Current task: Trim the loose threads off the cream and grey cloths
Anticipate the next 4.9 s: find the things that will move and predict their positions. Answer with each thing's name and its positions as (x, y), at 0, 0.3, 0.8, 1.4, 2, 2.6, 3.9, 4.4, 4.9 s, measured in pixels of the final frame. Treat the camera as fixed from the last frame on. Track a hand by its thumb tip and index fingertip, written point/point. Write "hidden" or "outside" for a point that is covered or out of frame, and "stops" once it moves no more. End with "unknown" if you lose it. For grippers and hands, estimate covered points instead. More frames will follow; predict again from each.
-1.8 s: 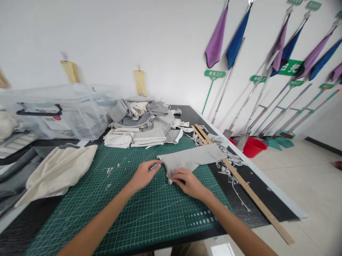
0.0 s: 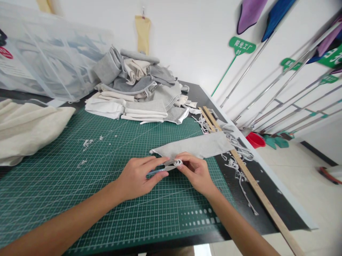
light grey cloth strip: (191, 146) (191, 147) (191, 147) (192, 147) (192, 147) (193, 147) (201, 149) (207, 148) (202, 146)

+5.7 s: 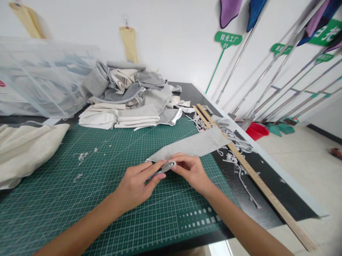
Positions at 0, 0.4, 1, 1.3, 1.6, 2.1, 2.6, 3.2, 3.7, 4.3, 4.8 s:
blue-handled thread snips: (159, 172) (159, 172) (159, 172) (158, 170) (145, 167) (101, 171) (160, 171) (161, 174) (163, 171) (163, 170) (103, 157)
left hand: (162, 174)/(166, 161) (160, 175)/(165, 162) (161, 175)/(164, 162) (159, 174)/(164, 163) (150, 167)/(155, 155) (109, 178)/(112, 161) (163, 174)/(168, 158) (162, 178)/(167, 161) (161, 177)/(167, 163) (161, 176)/(166, 164) (117, 162)/(120, 149)

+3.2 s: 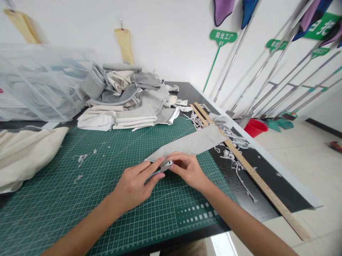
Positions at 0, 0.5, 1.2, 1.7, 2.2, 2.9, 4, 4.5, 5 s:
blue-handled thread snips: (158, 171) (160, 169) (160, 168) (101, 157) (126, 163) (156, 171) (159, 168) (99, 167) (101, 168)
left hand: (159, 175)/(164, 159) (159, 174)/(163, 161) (158, 174)/(163, 162) (115, 162)/(118, 149) unknown

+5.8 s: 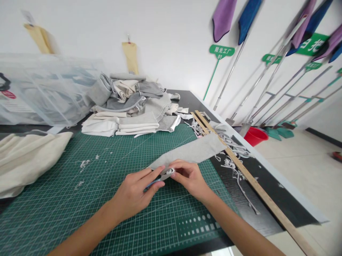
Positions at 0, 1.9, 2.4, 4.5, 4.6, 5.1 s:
blue-handled thread snips: (159, 179) (105, 175) (156, 178) (98, 172) (131, 178) (156, 180)
left hand: (160, 182)/(165, 167) (121, 179)/(128, 162) (159, 180)/(165, 167) (117, 178)/(121, 161) (135, 181)/(141, 164) (160, 183)/(165, 168)

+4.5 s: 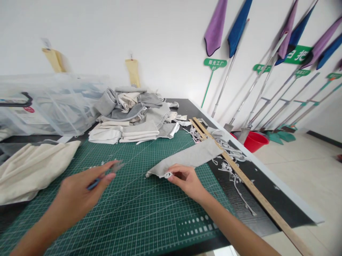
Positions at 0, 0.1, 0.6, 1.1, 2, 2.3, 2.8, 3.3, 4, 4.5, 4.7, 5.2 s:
blue-handled thread snips: (106, 174) (134, 180) (157, 182) (157, 181) (157, 181) (148, 177) (131, 175) (111, 173) (156, 182) (158, 180) (158, 180) (123, 174)
left hand: (122, 180)/(125, 165) (137, 182)/(143, 167) (160, 185)/(164, 171) (159, 184)/(164, 173) (160, 183)/(164, 174) (153, 176)/(157, 169) unknown

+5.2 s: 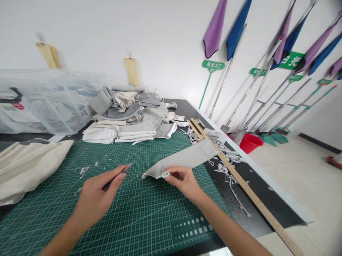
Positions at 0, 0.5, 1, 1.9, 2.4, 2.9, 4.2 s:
blue-handled thread snips: (118, 175) (101, 176) (153, 181) (156, 182) (113, 172) hidden (156, 180)
left hand: (124, 176)/(127, 167) (108, 179)/(111, 163) (156, 184)/(160, 171) (157, 185)/(162, 175) (124, 173)/(127, 163) unknown

